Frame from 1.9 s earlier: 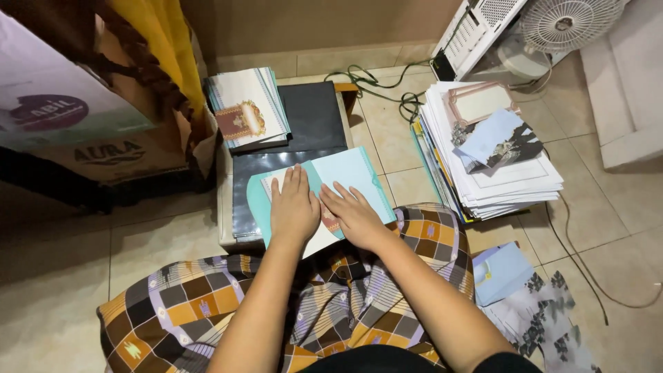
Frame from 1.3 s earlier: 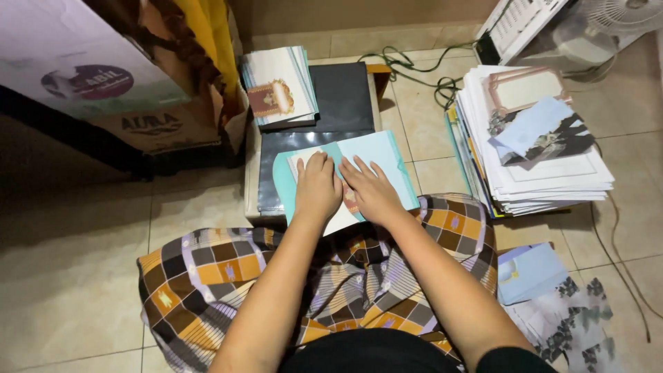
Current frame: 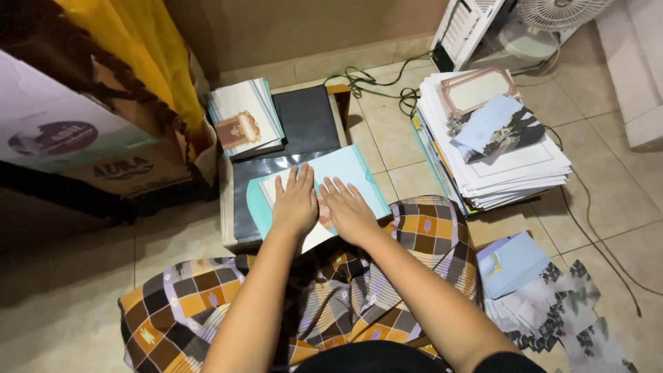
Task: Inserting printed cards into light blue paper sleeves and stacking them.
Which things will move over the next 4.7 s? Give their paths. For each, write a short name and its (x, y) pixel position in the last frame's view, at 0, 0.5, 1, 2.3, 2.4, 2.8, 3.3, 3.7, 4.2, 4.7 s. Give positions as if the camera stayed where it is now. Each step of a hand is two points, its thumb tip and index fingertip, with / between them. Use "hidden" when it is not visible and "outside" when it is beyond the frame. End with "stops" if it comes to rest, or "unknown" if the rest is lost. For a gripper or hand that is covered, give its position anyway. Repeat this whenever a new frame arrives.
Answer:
left hand: (312, 190)/(310, 170) (313, 197)/(310, 176) (309, 190)/(309, 169) (311, 192)/(308, 170) (310, 189)/(306, 168) (313, 210)/(310, 186) (301, 200)/(301, 182) (308, 200)/(313, 180) (319, 202)/(318, 195) (307, 201)/(306, 187)
right hand: (334, 205)/(320, 186) (330, 202)/(316, 184) (330, 200)/(317, 179) (331, 203)/(317, 183) (334, 208)/(320, 188) (324, 194)/(312, 172) (317, 226)/(328, 195) (338, 206)/(345, 162) (341, 209)/(332, 175) (320, 209)/(318, 195)

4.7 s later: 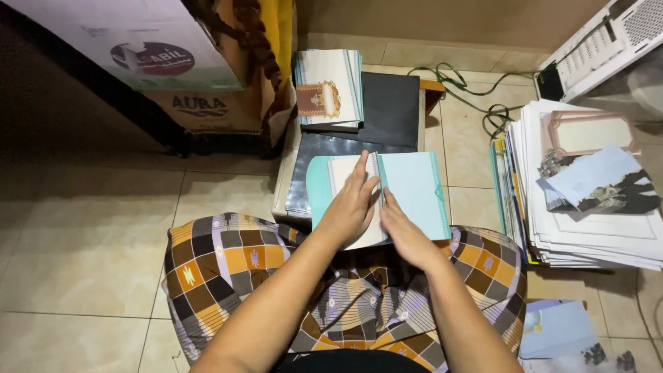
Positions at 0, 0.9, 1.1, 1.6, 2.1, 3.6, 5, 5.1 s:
left hand: (370, 197)/(377, 183) (371, 202)/(369, 176) (370, 187)/(370, 164) (382, 200)/(385, 175) (370, 189)/(369, 164) (370, 190)/(366, 164) (361, 244)/(364, 225) (347, 238)/(350, 224)
right hand: (384, 209)/(382, 194) (380, 186)/(373, 161) (386, 206)/(376, 181) (395, 199)/(390, 173) (385, 204)/(376, 180) (379, 187)/(370, 163) (408, 193)/(397, 183) (408, 193)/(396, 183)

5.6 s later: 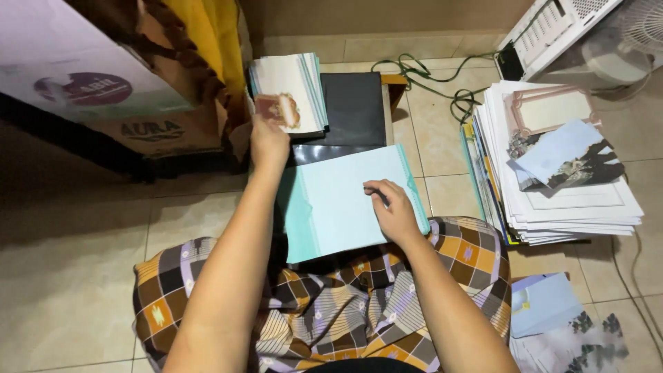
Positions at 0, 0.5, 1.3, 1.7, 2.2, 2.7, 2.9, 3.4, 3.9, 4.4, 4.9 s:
cream and teal card with light blue inside: (350, 203) (350, 203) (350, 197) (341, 195) (347, 191) (342, 196) (344, 196) (331, 205) (322, 210) (325, 208) (329, 208)
stack of unfolded light blue sleeves: (350, 206) (350, 206) (328, 201) (320, 198) (321, 197) (355, 199) (358, 196) (350, 196) stops
left hand: (270, 123)/(266, 117) (347, 168)/(331, 149) (354, 206)/(358, 204) (336, 190)/(335, 201) (320, 184)/(327, 191) (325, 183)/(330, 192) (331, 183)/(335, 193) (321, 187)/(303, 159) (342, 196)/(341, 173) (345, 189)/(344, 165) (349, 196)/(351, 172)
right hand: (374, 196)/(362, 188) (393, 191)/(387, 176) (384, 224)/(385, 196) (354, 233)/(346, 203) (360, 232)/(353, 199) (428, 189)/(418, 178) (437, 182)/(419, 184) (366, 215)/(354, 189) (367, 222)/(353, 196) (361, 194)/(350, 168) (365, 192)/(361, 167)

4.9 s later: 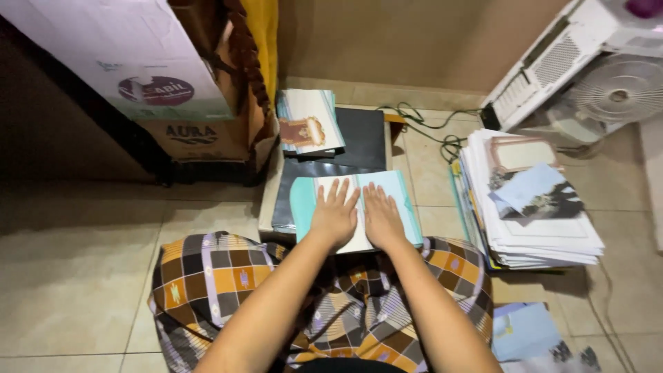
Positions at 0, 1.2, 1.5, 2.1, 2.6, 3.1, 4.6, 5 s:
left hand: (355, 210)/(357, 191) (358, 199)/(356, 178) (353, 209)/(353, 187) (351, 206)/(349, 184) (353, 207)/(344, 183) (353, 206)/(345, 183) (349, 201)/(343, 180) (357, 196)/(357, 177)
right hand: (368, 209)/(366, 188) (368, 212)/(365, 193) (364, 214)/(359, 193) (364, 198)/(355, 177) (371, 224)/(362, 203) (360, 182)/(361, 163) (364, 221)/(360, 201) (372, 224)/(364, 201)

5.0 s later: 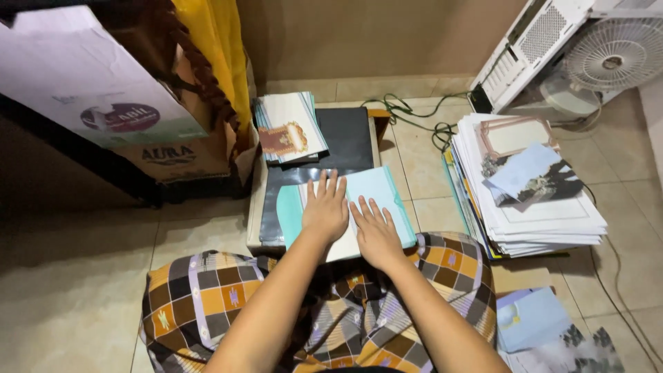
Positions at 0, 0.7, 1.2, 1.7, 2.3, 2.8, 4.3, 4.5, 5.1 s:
cream and teal card with light blue inside: (331, 219) (333, 217) (326, 217) (334, 220) (333, 206) (331, 212) (326, 232) (324, 226) (326, 225)
left hand: (344, 200)/(343, 181) (347, 213)/(347, 192) (340, 217)/(335, 193) (332, 216)/(331, 189) (346, 226)/(357, 200) (315, 205)/(295, 182) (335, 211)/(332, 192) (337, 215)/(333, 195) (339, 210)/(334, 190)
right hand: (363, 228)/(352, 205) (363, 237)/(356, 214) (354, 255)/(358, 231) (362, 235)/(370, 225) (354, 229)/(352, 226) (362, 224)/(362, 206) (357, 240)/(346, 219) (348, 219)/(340, 199) (356, 232)/(348, 212)

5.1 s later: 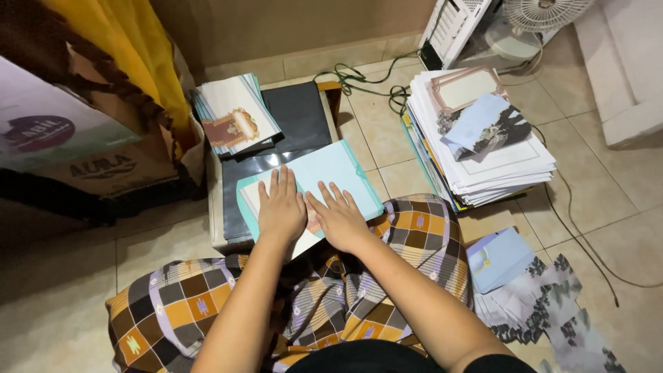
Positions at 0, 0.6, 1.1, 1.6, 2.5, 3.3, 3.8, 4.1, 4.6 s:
left hand: (298, 194)/(290, 173) (295, 195)/(289, 175) (293, 200)/(286, 177) (296, 211)/(290, 187) (287, 205)/(285, 187) (304, 205)/(307, 203) (295, 201)/(295, 208) (297, 199)/(299, 190) (294, 200)/(292, 183)
right hand: (319, 214)/(308, 194) (323, 224)/(310, 206) (308, 204)/(295, 187) (306, 199)/(293, 180) (317, 224)/(308, 198) (327, 216)/(312, 172) (313, 195)/(294, 201) (307, 206)/(303, 218) (309, 212)/(302, 198)

